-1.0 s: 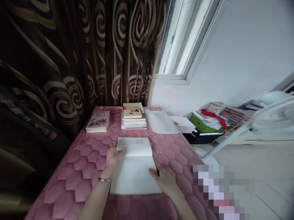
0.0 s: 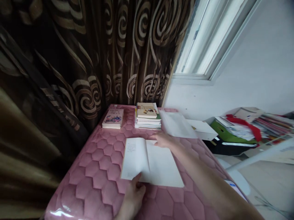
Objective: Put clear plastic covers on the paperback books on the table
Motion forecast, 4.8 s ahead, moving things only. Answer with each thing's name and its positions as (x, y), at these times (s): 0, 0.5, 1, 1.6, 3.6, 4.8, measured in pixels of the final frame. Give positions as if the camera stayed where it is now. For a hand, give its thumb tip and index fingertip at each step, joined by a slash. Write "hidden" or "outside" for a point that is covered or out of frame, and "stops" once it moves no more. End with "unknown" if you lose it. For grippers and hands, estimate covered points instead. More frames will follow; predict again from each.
beige illustrated paperback book: (149, 161) (148, 161) (148, 162) (147, 162) (150, 161) (165, 162)
clear plastic book cover: (134, 158) (132, 156) (132, 157) (131, 159) (134, 156) (164, 161)
left hand: (143, 186)/(140, 173) (143, 181)/(142, 167) (148, 187)/(145, 168) (148, 189)/(145, 169) (124, 165)/(123, 168) (153, 165)/(153, 158)
right hand: (155, 145)/(149, 141) (143, 162)/(139, 154) (142, 162)/(139, 155) (125, 154)/(122, 147) (135, 185)/(133, 174) (179, 162)/(173, 152)

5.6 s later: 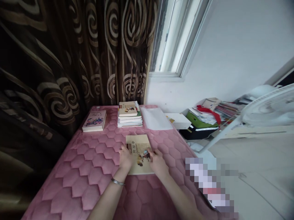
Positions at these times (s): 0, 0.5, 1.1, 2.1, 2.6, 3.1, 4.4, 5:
beige illustrated paperback book: (139, 155) (124, 155) (126, 155) (125, 155) (130, 141) (131, 153) (131, 157) (131, 157)
clear plastic book cover: (139, 154) (121, 153) (124, 152) (121, 155) (122, 144) (123, 156) (126, 160) (126, 157)
left hand: (131, 152)/(126, 147) (131, 159)/(131, 149) (138, 165)/(137, 152) (133, 163)/(131, 151) (118, 141)/(123, 138) (116, 154)/(115, 153) (114, 174)/(120, 161) (116, 163)/(120, 161)
right hand: (153, 158)/(147, 149) (138, 157)/(133, 149) (134, 137)/(134, 138) (132, 149)/(131, 151) (132, 141)/(131, 138) (134, 165)/(128, 164) (146, 162)/(142, 165) (146, 165)/(144, 164)

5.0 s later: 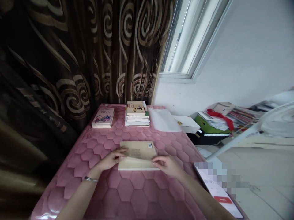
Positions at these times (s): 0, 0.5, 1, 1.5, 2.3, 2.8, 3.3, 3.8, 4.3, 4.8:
beige illustrated paperback book: (138, 155) (138, 155) (138, 155) (138, 155) (138, 155) (139, 153) (139, 151) (138, 174) (136, 171) (136, 172)
clear plastic book cover: (138, 153) (138, 131) (135, 130) (137, 133) (136, 130) (136, 130) (136, 130) (135, 142) (132, 139) (133, 141)
left hand: (124, 159)/(128, 158) (125, 138)/(125, 137) (123, 136)/(123, 137) (121, 137)/(121, 135) (122, 147)/(122, 148) unknown
right hand: (154, 164)/(151, 163) (151, 129)/(151, 130) (145, 135)/(144, 131) (145, 169)/(139, 165) (145, 142)/(144, 141) unknown

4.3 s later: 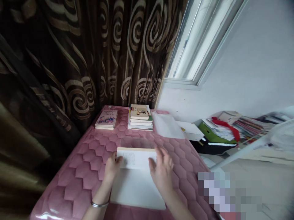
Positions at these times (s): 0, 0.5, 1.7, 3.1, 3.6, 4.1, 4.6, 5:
clear plastic book cover: (138, 143) (137, 145) (132, 145) (134, 146) (134, 145) (138, 142) stops
left hand: (121, 157)/(121, 156) (123, 143)/(120, 146) (124, 154)/(122, 144) (123, 153)/(123, 149) (122, 152)/(122, 148) (124, 153)/(121, 146) stops
right hand: (149, 157)/(153, 148) (128, 172)/(125, 162) (128, 163)/(125, 154) unknown

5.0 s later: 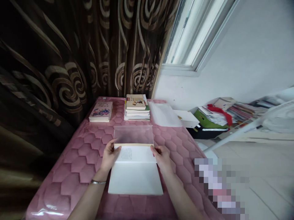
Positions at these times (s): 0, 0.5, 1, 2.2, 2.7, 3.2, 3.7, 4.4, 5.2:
left hand: (120, 147)/(117, 140) (120, 147)/(117, 140) (121, 147)/(117, 141) (121, 146)/(118, 141) (120, 146)/(118, 142) (120, 146)/(117, 142) (121, 146)/(119, 143) (122, 146)/(121, 147) (121, 149)/(121, 150)
right hand: (151, 146)/(155, 152) (151, 146)/(153, 145) (150, 147)/(150, 144) (147, 144)/(149, 149) (151, 144)/(149, 147) (152, 146)/(155, 154) (152, 146)/(152, 151) (152, 146)/(152, 152) (151, 146)/(153, 154)

